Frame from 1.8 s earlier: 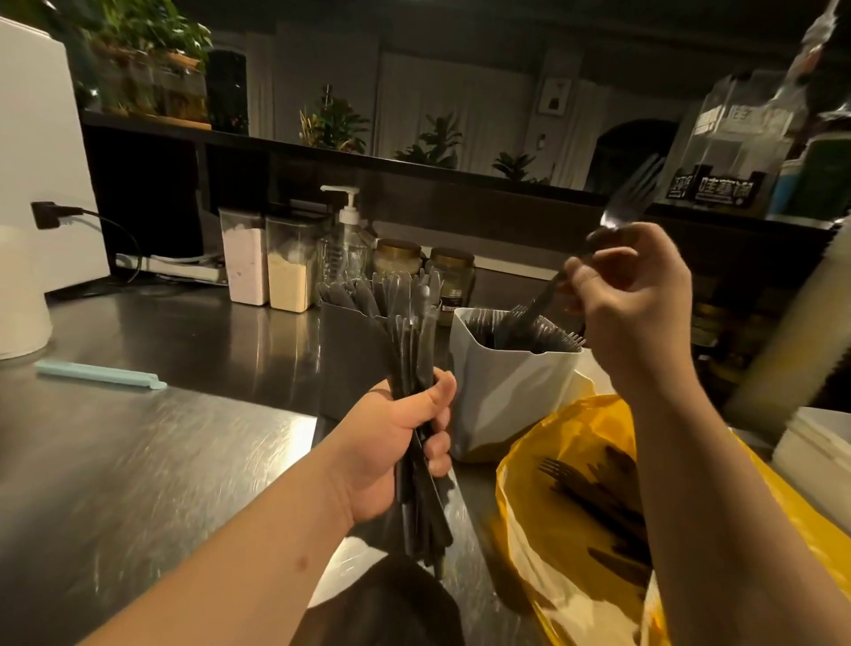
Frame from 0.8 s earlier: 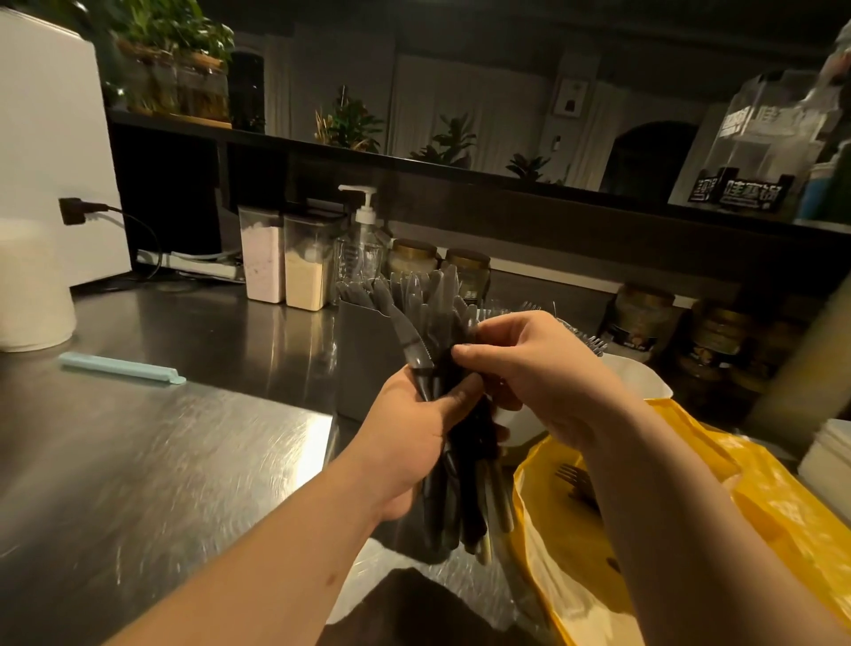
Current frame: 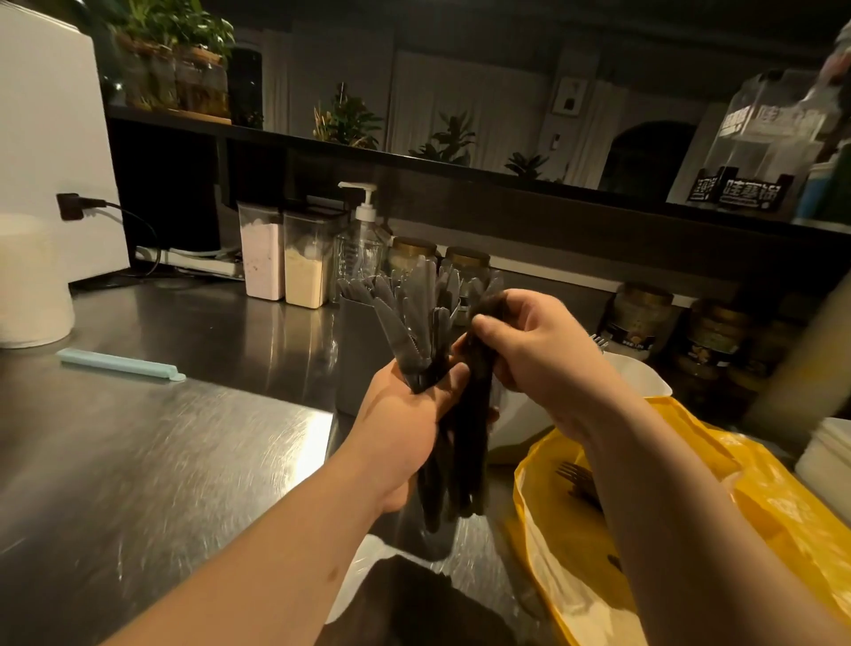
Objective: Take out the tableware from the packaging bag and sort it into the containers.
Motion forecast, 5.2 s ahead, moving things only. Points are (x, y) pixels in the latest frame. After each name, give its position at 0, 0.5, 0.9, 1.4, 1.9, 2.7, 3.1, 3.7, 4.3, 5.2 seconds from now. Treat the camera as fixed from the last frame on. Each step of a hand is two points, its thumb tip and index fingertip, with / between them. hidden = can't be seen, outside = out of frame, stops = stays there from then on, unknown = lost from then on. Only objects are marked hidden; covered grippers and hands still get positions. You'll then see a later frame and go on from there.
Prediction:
bundle of black plastic knives: (431, 402) (384, 376) (407, 386) (433, 410) (436, 413) (417, 396) (422, 390) (433, 404) (426, 408) (404, 368)
few black plastic knives: (473, 400) (485, 217) hidden hidden hidden hidden hidden hidden hidden hidden
few black plastic knives: hidden hidden hidden hidden hidden hidden hidden hidden (444, 375) (439, 287)
left hand: (461, 367)/(469, 362) (403, 337)/(407, 358) (451, 336)/(441, 366) (484, 397)/(467, 392) (482, 383)/(470, 408) (431, 347)/(440, 396) (437, 340)/(456, 378) (466, 376)/(470, 356) (417, 350)/(445, 381) (397, 336)/(423, 329)
right hand: (478, 320)/(467, 318) (519, 171)/(523, 162) (438, 278)/(454, 257) (421, 328)/(439, 311) (454, 316)/(452, 313) (616, 215)/(612, 223) (441, 261)/(453, 267) (404, 319)/(439, 339) (442, 315)/(442, 336) (427, 273)/(440, 276)

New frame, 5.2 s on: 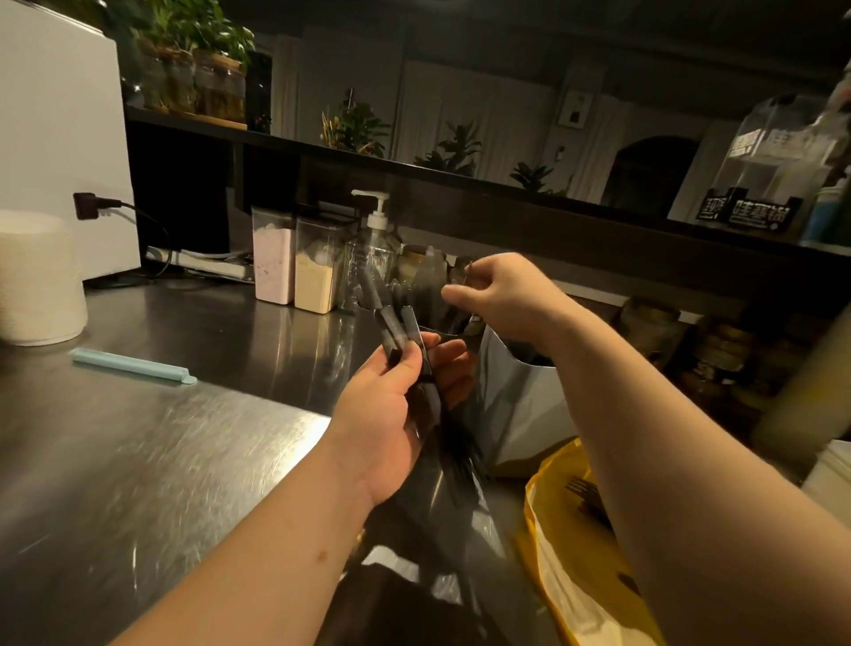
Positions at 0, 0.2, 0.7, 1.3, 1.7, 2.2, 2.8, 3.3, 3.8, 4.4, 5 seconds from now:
bundle of black plastic knives: (420, 380) (420, 378) (395, 375) (441, 378) hidden hidden hidden hidden hidden hidden hidden
black plastic fork: hidden hidden (455, 356) (659, 289) hidden hidden hidden hidden hidden hidden hidden
bundle of black plastic forks and knives: hidden hidden hidden hidden hidden hidden hidden hidden hidden (596, 517) (510, 497)
left hand: (415, 348)/(441, 341) (408, 346)/(433, 335) (400, 345)/(418, 333) (437, 369)/(438, 383) (382, 258)/(408, 241) (456, 336)/(476, 331) (672, 601)/(646, 557) (659, 549)/(656, 509) (624, 525)/(619, 495) (602, 515)/(606, 480) (529, 490)/(532, 481)
right hand: (444, 285)/(456, 288) (500, 286)/(499, 306) (496, 367)/(489, 358) (705, 257)/(713, 242) (569, 330)/(578, 290) (592, 320)/(597, 297) (723, 476)/(714, 443) (749, 469)/(737, 431) (740, 468)/(728, 432) (724, 472)/(714, 430) (550, 541)/(546, 455)

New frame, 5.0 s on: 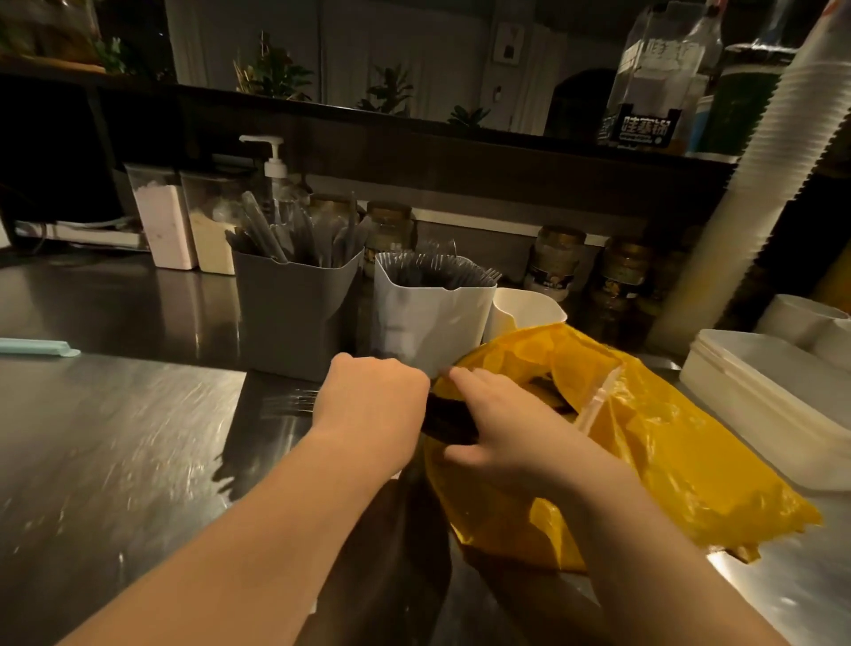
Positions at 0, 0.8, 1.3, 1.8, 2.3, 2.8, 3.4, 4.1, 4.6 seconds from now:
bundle of black plastic forks and knives: (399, 413) (551, 324) (586, 325) (597, 337) (589, 334) (517, 369) (506, 369) (524, 364) (527, 352)
pair of black plastic knives: hidden hidden hidden hidden (485, 430) (434, 379) (430, 374) (452, 318) (255, 84)
left hand: (417, 404)/(419, 396) (458, 383)/(468, 376) (529, 459)/(505, 402) (507, 473)/(504, 447) (444, 437)/(459, 432) (393, 379)/(420, 400) (385, 369)/(424, 369) (476, 331)/(473, 323) (294, 100)/(282, 98)
right hand: (435, 444)/(433, 371) (502, 328)/(513, 357) (538, 312)/(533, 338) (558, 307)/(547, 316) (550, 314)/(537, 324) (473, 393)/(466, 375) (463, 395)/(470, 379) (471, 348)/(466, 378) (480, 337)/(478, 372)

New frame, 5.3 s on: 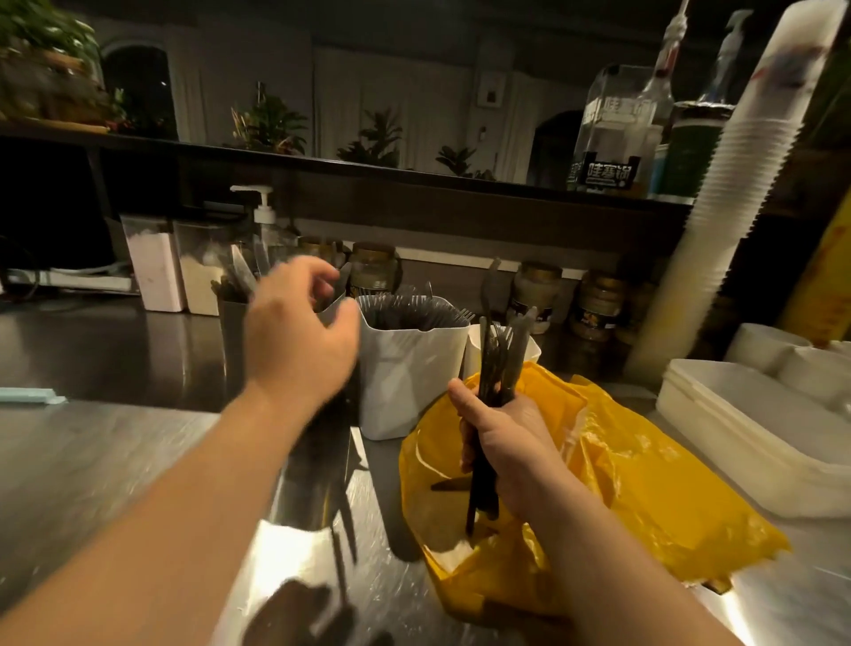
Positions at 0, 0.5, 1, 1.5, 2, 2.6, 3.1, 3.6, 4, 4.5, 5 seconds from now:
bundle of black plastic forks and knives: (492, 406) (475, 400) (445, 417) (429, 422) (395, 405) (401, 417) (392, 416) (325, 379) (309, 379) (328, 378) (350, 400)
pair of black plastic knives: hidden hidden hidden (465, 408) (497, 401) (473, 407) (471, 406) (444, 353) (346, 196) hidden hidden
left hand: (352, 297)/(330, 271) (485, 385)/(480, 354) (452, 401)/(459, 385) (430, 394)/(442, 387) (402, 371)/(416, 376) (423, 384)/(429, 386) (415, 375)/(426, 384) (320, 337)/(339, 342) (324, 352)/(326, 356) (347, 357)/(357, 360) (371, 371)/(385, 365)
right hand: (446, 379)/(457, 417) (431, 400)/(425, 410) (415, 428)/(410, 419) (431, 417)/(412, 415) (470, 372)/(451, 396) (448, 384)/(438, 385) (452, 386)/(433, 390) (441, 335)/(418, 338) (335, 202)/(319, 189) (344, 222)/(327, 223) (482, 213)/(503, 199)

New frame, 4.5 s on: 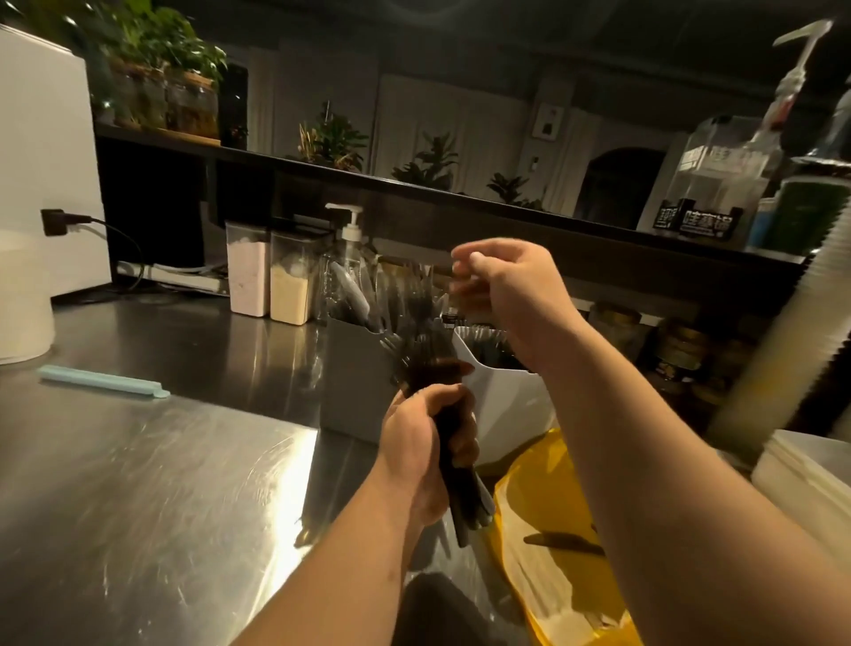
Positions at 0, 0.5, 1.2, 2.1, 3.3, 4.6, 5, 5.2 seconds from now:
bundle of black plastic forks and knives: (441, 413) (457, 437) (467, 449) (478, 452) (468, 445) (480, 449) (463, 440) (461, 438)
few black plastic forks: hidden hidden hidden (513, 408) (513, 363) (539, 330) (522, 341) hidden
left hand: (461, 394)/(473, 398) (481, 410)/(496, 405) (508, 425)/(514, 416) (493, 385)/(525, 429) (504, 403)/(497, 407) (500, 412)/(527, 395) (488, 407)/(504, 388) (483, 405)/(499, 388)
right hand: (473, 258)/(454, 257) (621, 264)/(642, 251) (520, 312)/(508, 312) (541, 352)/(536, 332) (532, 328)/(531, 314) (523, 330)/(526, 331) (524, 323)/(516, 309) (543, 316)/(560, 267)

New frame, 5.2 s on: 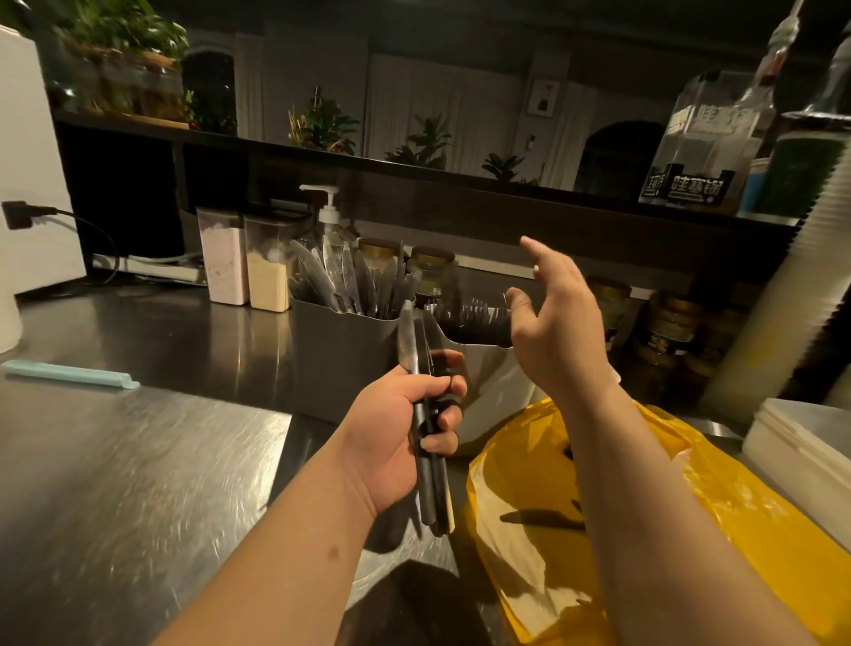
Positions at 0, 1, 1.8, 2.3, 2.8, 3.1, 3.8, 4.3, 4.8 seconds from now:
dark gray cutlery container: (346, 360) (346, 360) (346, 360) (346, 360) (353, 357) (353, 362) (333, 360) (320, 364) (306, 364)
white cutlery container: (483, 380) (483, 380) (483, 380) (483, 380) (483, 380) (483, 380) (460, 375) (449, 371) (447, 370)
bundle of black plastic forks and knives: (427, 417) (438, 417) (484, 326) (417, 231) hidden hidden hidden hidden hidden
left hand: (448, 382)/(466, 364) (454, 388)/(477, 331) (468, 388)/(470, 384) (379, 360)/(376, 351) (373, 356)/(272, 334) (394, 369)/(284, 306) (387, 357)/(274, 301) (383, 360)/(263, 310) (428, 351)/(370, 306)
right hand: (513, 287)/(529, 235) (448, 356)/(436, 348) (480, 271)/(482, 280) (408, 203)/(408, 203) (455, 228)/(454, 218) (433, 368)/(554, 301) (424, 367)/(522, 299) (414, 361)/(512, 305) (549, 377)/(571, 354)

